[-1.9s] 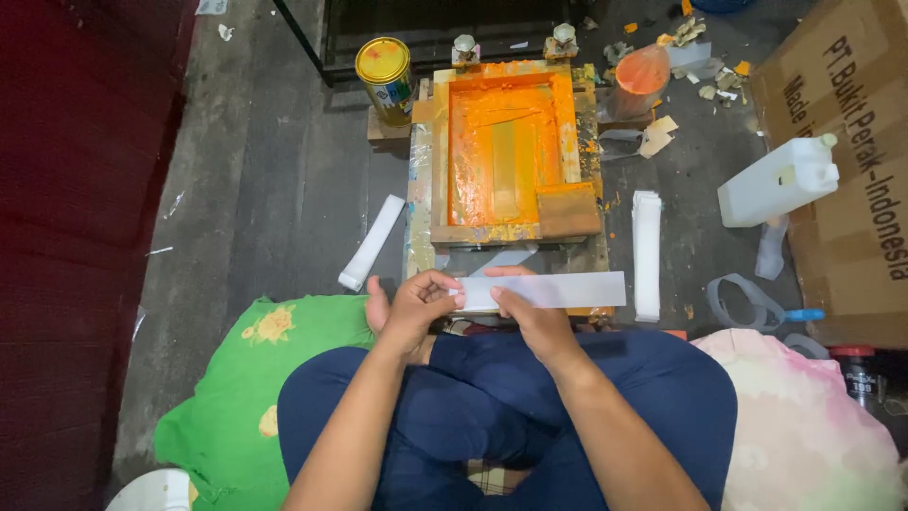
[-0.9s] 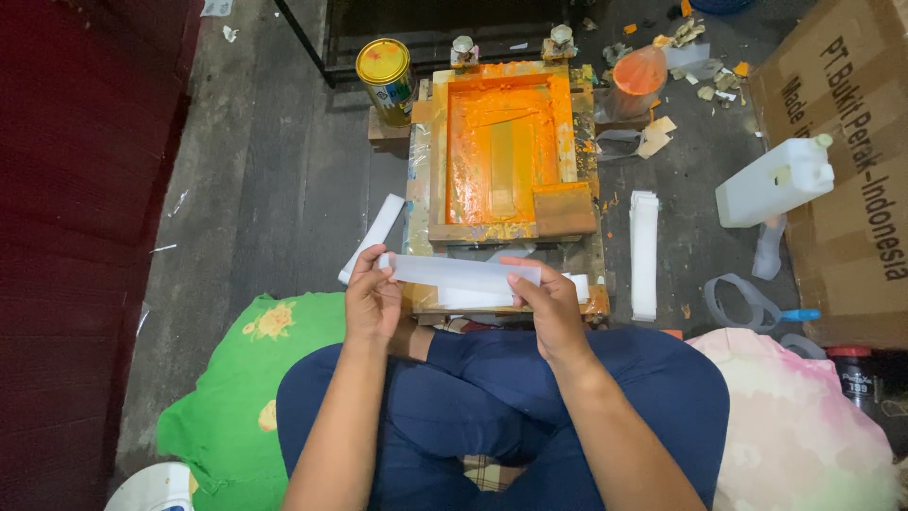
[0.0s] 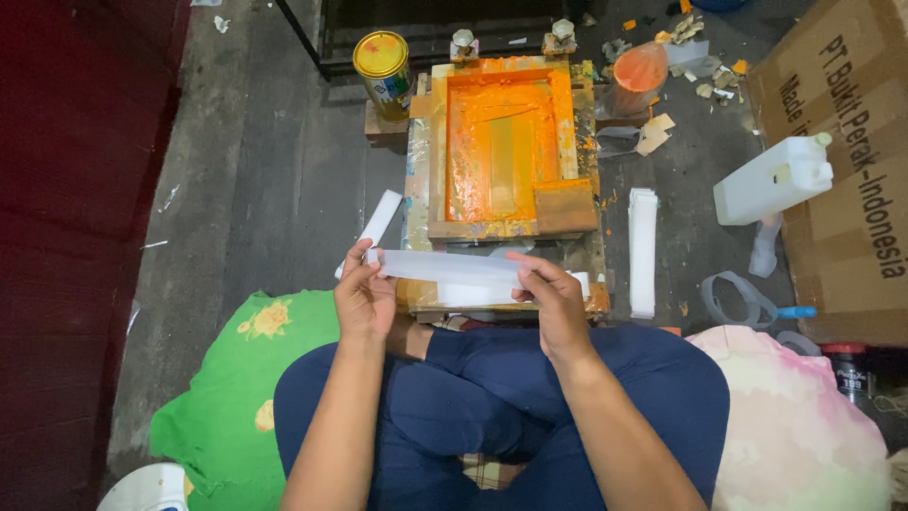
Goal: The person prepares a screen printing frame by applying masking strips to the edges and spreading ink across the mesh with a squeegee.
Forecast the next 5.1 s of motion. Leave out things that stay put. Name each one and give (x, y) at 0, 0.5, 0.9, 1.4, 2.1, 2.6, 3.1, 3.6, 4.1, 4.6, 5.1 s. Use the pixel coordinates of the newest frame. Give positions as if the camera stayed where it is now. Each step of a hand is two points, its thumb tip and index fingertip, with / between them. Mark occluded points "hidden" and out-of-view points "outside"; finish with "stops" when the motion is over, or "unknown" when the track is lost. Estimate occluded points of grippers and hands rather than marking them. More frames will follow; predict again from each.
translucent white plastic strip: (448, 268) (445, 265) (438, 274) (424, 287) (407, 296) (432, 291) (436, 291) (441, 290) (457, 286) (470, 283) (484, 281)
left hand: (379, 269)/(367, 243) (405, 265)/(402, 236) (441, 275)/(443, 253) (468, 285)/(474, 272) (493, 299)/(498, 282) (487, 296)/(491, 280) (476, 288)/(482, 269) (476, 286)/(479, 262) (473, 285)/(474, 256) (480, 289)/(479, 259) (483, 290)/(481, 259)
right hand: (521, 270)/(514, 253) (522, 269)/(513, 251) (513, 271)/(505, 261) (493, 286)/(487, 275) (473, 294)/(469, 287) (482, 294)/(479, 288) (495, 285)/(492, 278) (506, 276)/(504, 272) (521, 272)/(521, 268) (539, 267)/(537, 265) (552, 263)/(550, 263)

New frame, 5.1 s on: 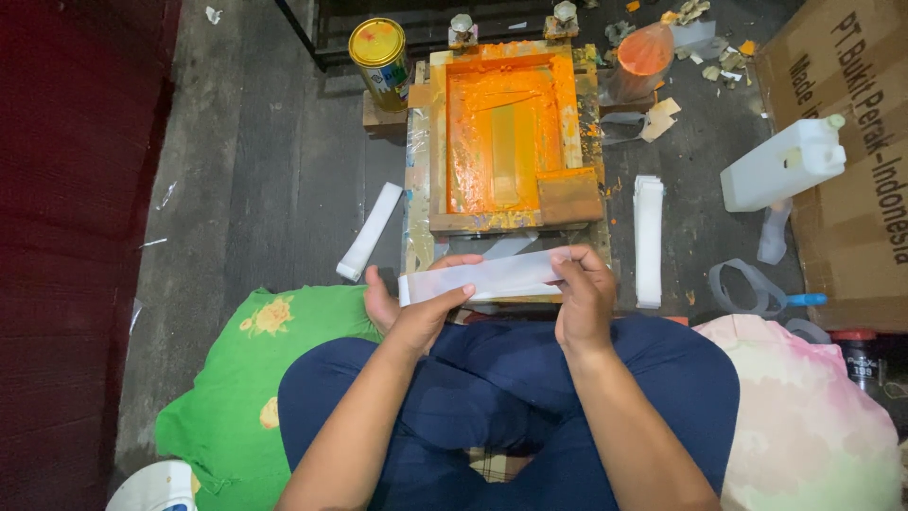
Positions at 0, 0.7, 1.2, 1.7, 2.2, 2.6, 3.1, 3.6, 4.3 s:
translucent white plastic strip: (487, 277) (504, 273) stops
right hand: (556, 257)/(554, 256) (579, 254)/(576, 254) stops

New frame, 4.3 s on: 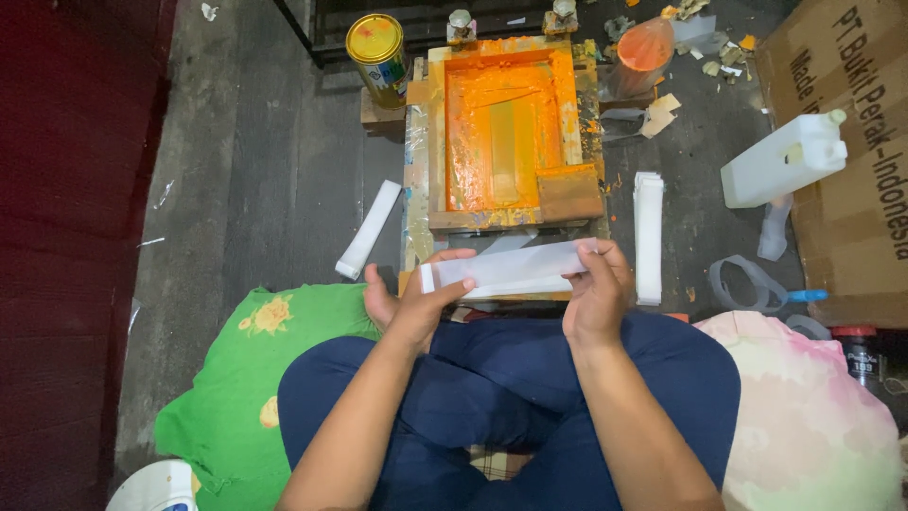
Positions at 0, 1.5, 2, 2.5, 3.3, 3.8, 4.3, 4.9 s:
translucent white plastic strip: (508, 267) (357, 223) (359, 218) (364, 227) stops
left hand: (479, 282)/(472, 253) (345, 257)/(343, 245) (346, 256)/(352, 243) (341, 257)/(340, 248) (340, 266)/(338, 258) (349, 260)/(348, 258) (344, 260)/(340, 251) (355, 257)/(345, 249)
right hand: (585, 248)/(581, 248) (399, 196)/(389, 182) (361, 178)/(354, 168) (383, 191)/(380, 181) (400, 214)/(377, 191) (402, 207)/(384, 194) stops

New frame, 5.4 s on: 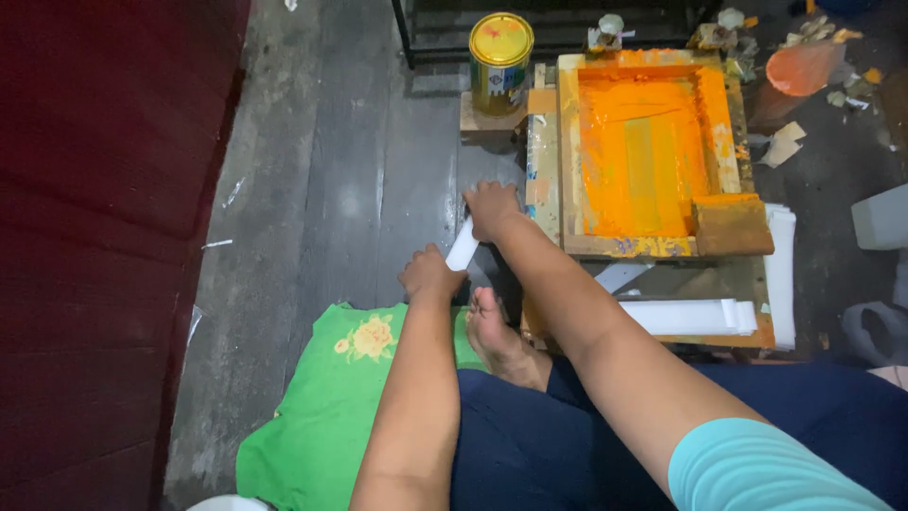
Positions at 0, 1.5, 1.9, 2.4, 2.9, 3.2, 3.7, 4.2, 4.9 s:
translucent white plastic strip: (464, 244) (484, 252) stops
left hand: (465, 270)/(435, 259) (649, 351)/(636, 287) (646, 345)/(630, 302) (634, 339)/(622, 308) (622, 337)/(618, 308) (621, 335)/(614, 307) (625, 337)/(619, 307) stops
right hand: (480, 224)/(475, 206) (716, 333)/(696, 284) (703, 330)/(681, 289) (709, 326)/(684, 294) (719, 322)/(689, 295) (717, 318)/(691, 297) (715, 316)/(687, 291) (712, 315)/(694, 300) (713, 329)/(704, 312)

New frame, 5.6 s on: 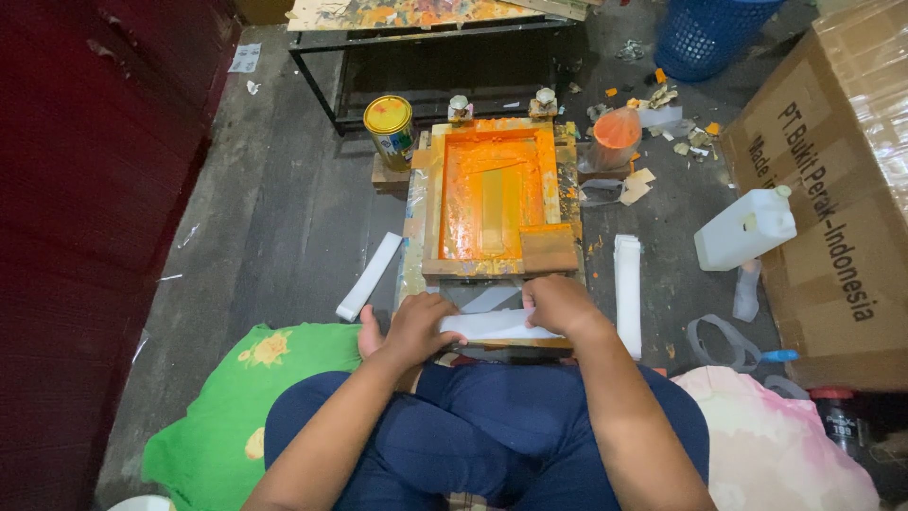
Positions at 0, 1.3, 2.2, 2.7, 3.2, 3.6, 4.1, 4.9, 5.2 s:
translucent white plastic strip: (491, 322) (486, 309) (477, 254) (477, 254) (473, 254) (471, 254) (470, 256) (459, 258) (459, 259)
left hand: (464, 339)/(457, 315) (446, 304)/(442, 304) (409, 260)/(421, 259) (409, 261)/(423, 257) (403, 257)/(418, 254) (403, 258)/(416, 248) (401, 258)/(414, 250) (408, 265)/(416, 244) (412, 268)/(416, 244)
right hand: (531, 323)/(531, 313) (519, 319)/(522, 313) (517, 251)/(521, 236) (534, 241)/(522, 235) (530, 244)/(526, 236) (529, 246)/(525, 236) (528, 248)/(524, 238) (519, 252)/(514, 240) (518, 256)/(513, 242)

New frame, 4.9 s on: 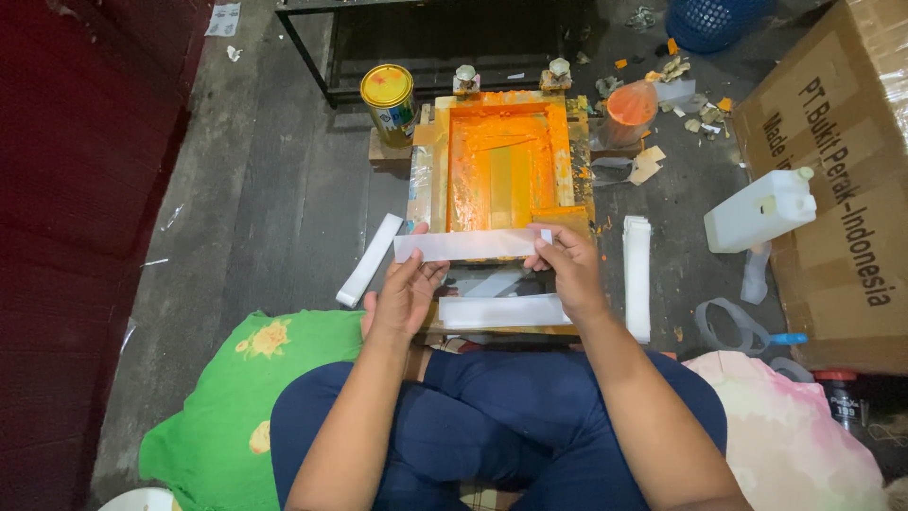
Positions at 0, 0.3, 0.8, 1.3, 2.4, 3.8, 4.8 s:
translucent white plastic strip: (472, 244) (471, 245) (472, 244) (470, 242) (462, 248) (424, 265) (434, 275)
left hand: (418, 252)/(423, 229) (421, 255)/(423, 228) (422, 255)/(424, 227) (423, 254)/(424, 227) (423, 250)/(425, 227) (452, 263)/(461, 243) (479, 273)/(493, 266)
right hand: (537, 238)/(530, 224) (535, 242)/(529, 226) (535, 242)/(529, 227) (531, 243)/(532, 236) (524, 248)/(525, 242) (488, 277)/(487, 266) (469, 283)/(475, 277)

